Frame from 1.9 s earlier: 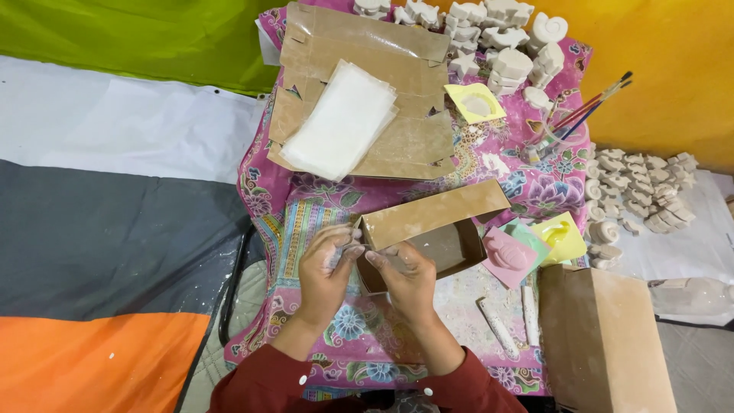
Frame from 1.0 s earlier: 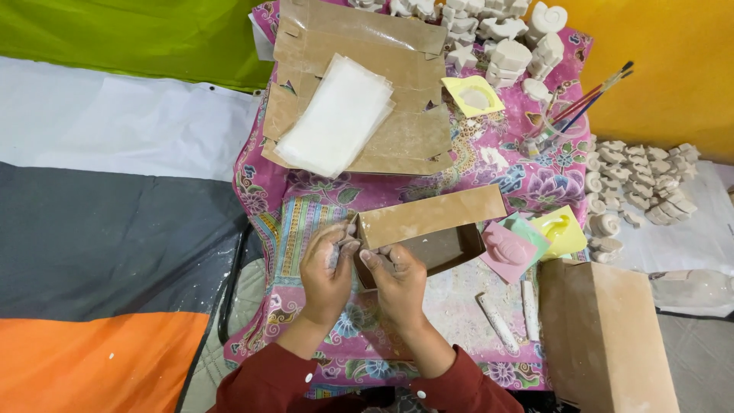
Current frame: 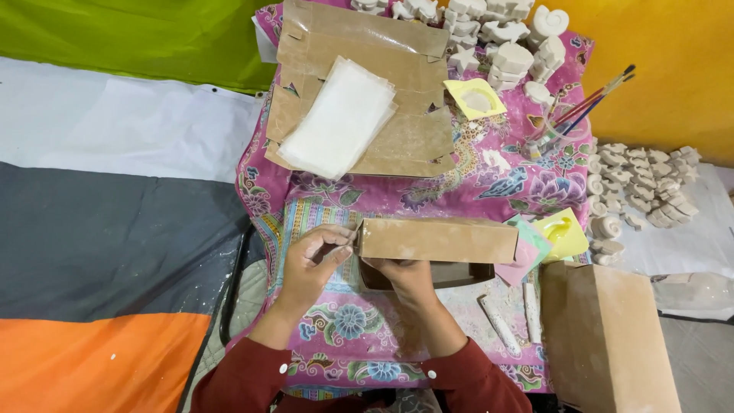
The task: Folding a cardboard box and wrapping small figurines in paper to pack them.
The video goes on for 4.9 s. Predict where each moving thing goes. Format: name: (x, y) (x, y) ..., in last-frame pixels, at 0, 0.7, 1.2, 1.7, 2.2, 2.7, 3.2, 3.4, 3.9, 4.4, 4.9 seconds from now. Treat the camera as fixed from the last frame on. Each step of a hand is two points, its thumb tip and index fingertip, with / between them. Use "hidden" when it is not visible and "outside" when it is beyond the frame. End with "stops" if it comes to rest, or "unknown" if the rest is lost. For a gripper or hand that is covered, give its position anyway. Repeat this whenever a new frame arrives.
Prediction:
left hand: (352, 247)/(345, 246) (356, 242)/(353, 224) (356, 240)/(352, 245) (355, 239)/(354, 243) (356, 236)/(350, 215) (363, 231)/(365, 235) (365, 232)/(367, 235) (367, 233)/(367, 240) (359, 231)/(360, 218) (366, 225)/(367, 194) (360, 226)/(367, 201)
right hand: (364, 259)/(379, 235) (372, 282)/(383, 261) (492, 291)/(519, 285) (499, 284)/(514, 274) (514, 278)/(518, 270) (401, 284)/(396, 273) (375, 235)/(383, 227) (377, 240)/(382, 235) (377, 255)/(384, 249) (492, 291)/(526, 258) (511, 266)/(520, 237)

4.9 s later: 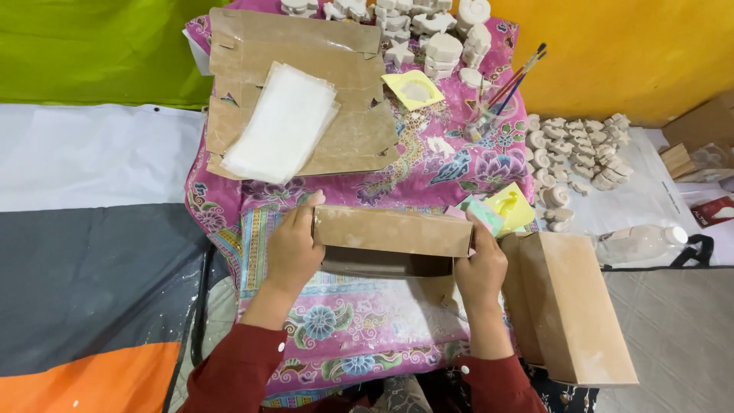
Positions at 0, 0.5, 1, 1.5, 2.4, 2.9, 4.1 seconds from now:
brown cardboard box with hinged lid: (388, 242) (384, 231) (376, 237) (366, 242) (365, 229) (360, 231) (353, 227)
left hand: (317, 228)/(320, 202) (329, 224)/(316, 194) (316, 214)/(316, 208) (307, 214)/(307, 220) (311, 212)/(287, 206) (307, 231)/(279, 215) (291, 268)/(282, 254)
right hand: (467, 246)/(471, 217) (455, 215)/(452, 200) (443, 251)/(441, 214) (439, 246)/(427, 222) (450, 193)/(441, 190) (428, 215)/(445, 196) (421, 250)/(420, 252)

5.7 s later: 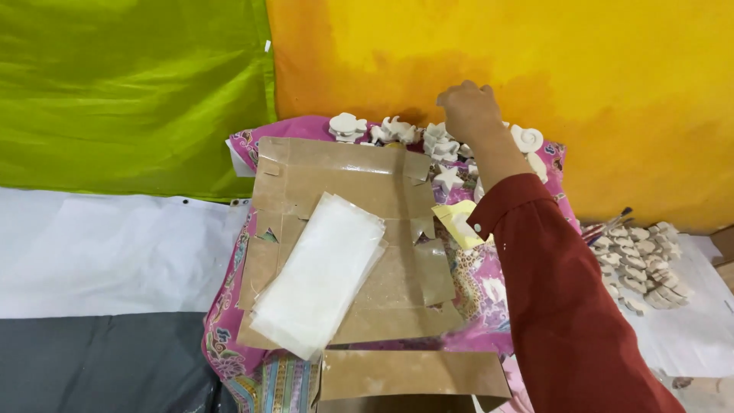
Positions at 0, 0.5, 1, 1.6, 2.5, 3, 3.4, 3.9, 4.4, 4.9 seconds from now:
brown cardboard box with hinged lid: (411, 384) (411, 384) (411, 384) (411, 384) (411, 384) (411, 384) (411, 384) (411, 384) (411, 384) (289, 301)
small white plaster animal figurine: hidden (442, 112) (471, 219) outside (405, 367) (388, 374) (391, 373) (393, 362) (411, 404) (382, 394)
white rolled stick tool: hidden hidden hidden hidden (452, 351) (413, 365) (416, 359) (416, 352) (402, 319) (376, 317)
right hand: (456, 116)/(443, 108) (465, 116)/(440, 105) (483, 214)/(454, 186) (404, 381)/(415, 365) (450, 356)/(454, 342) (416, 380)/(416, 353) (419, 371)/(419, 349) (416, 358)/(416, 341) (404, 320)/(402, 323) (378, 323)/(377, 323)

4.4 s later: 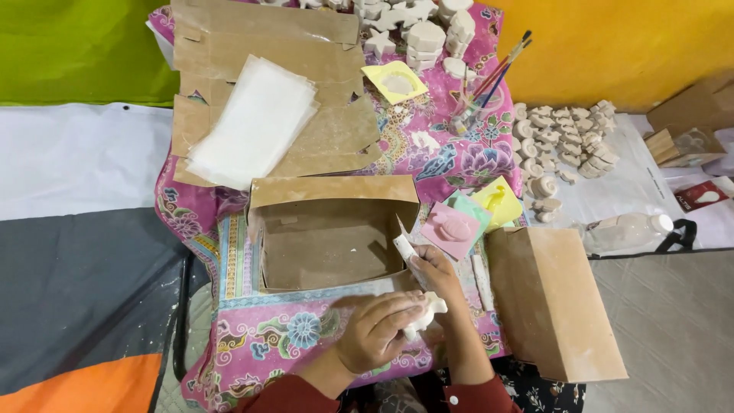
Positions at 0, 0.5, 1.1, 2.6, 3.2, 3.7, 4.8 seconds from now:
brown cardboard box with hinged lid: (333, 233) (299, 233) stops
small white plaster animal figurine: (425, 311) (400, 299) (418, 285) (416, 286) (410, 287) stops
white rolled stick tool: (411, 257) (386, 252) (441, 279) (436, 275) (433, 275) (431, 276) (444, 268)
left hand: (417, 324)/(422, 309) (392, 309)/(396, 290) (414, 293)/(413, 289) (413, 294)/(411, 290) (412, 293)/(406, 283) (412, 294)/(407, 278) (417, 293)/(407, 272)
right hand: (413, 257)/(410, 261) (388, 258)/(386, 257) (443, 283)/(445, 273) (440, 282)/(441, 272) (435, 287)/(437, 278) (431, 287)/(434, 280) (450, 276)/(453, 267)

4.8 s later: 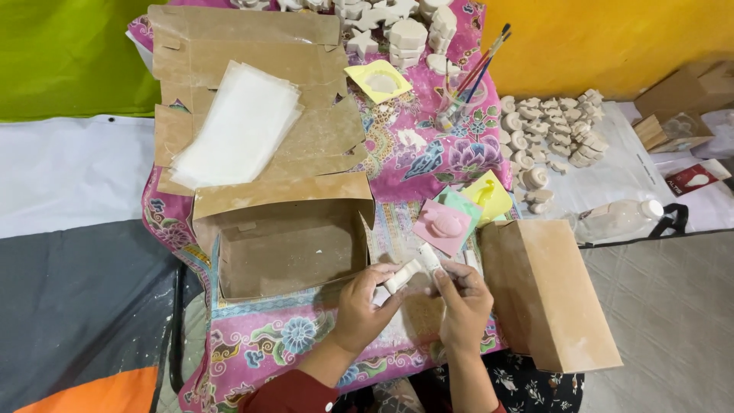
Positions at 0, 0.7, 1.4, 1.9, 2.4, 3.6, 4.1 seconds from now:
small white plaster animal figurine: (398, 280) (396, 283) (397, 281) (392, 284) (395, 281) (409, 254) (406, 261)
white rolled stick tool: (434, 265) (429, 271) (439, 270) (421, 277) (434, 272) (431, 251) (433, 254)
left hand: (407, 291)/(396, 270) (401, 291)/(386, 289) (402, 292)/(392, 277) (402, 291)/(393, 284) (399, 290)/(390, 283) (409, 269)/(402, 234) (399, 267)/(412, 244)
right hand: (440, 272)/(442, 263) (432, 275)/(435, 267) (439, 278)/(452, 264) (418, 284)/(429, 276) (433, 277)/(439, 272) (435, 260)/(441, 245) (442, 261)/(443, 247)

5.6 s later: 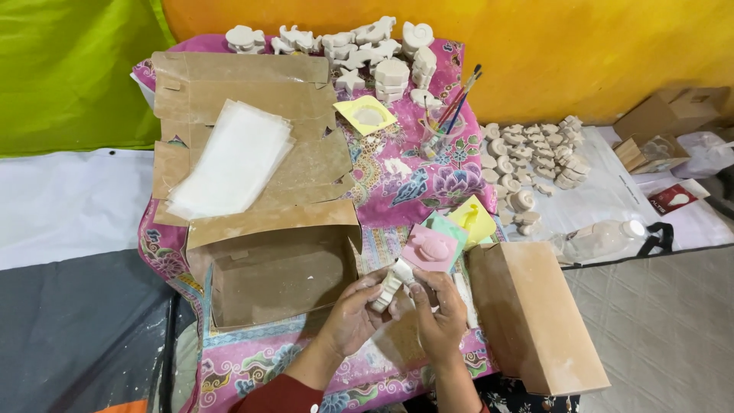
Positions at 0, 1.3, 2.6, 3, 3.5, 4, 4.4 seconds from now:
small white plaster animal figurine: (388, 291) (397, 288) (383, 278) (381, 274) (380, 277) (388, 277) (381, 280)
white rolled stick tool: (411, 279) (418, 277) (407, 286) (407, 284) (400, 286) (417, 287) (396, 283)
left hand: (382, 290)/(395, 272) (389, 287)/(392, 267) (383, 290)/(379, 267) (381, 288)/(375, 267) (384, 289)/(379, 269) (382, 288)/(377, 267) (384, 294)/(382, 271)
right hand: (413, 286)/(416, 272) (416, 286)/(424, 272) (407, 293)/(414, 276) (405, 292)/(412, 276) (396, 295)/(405, 278) (415, 293)/(423, 278) (398, 294)/(408, 277)

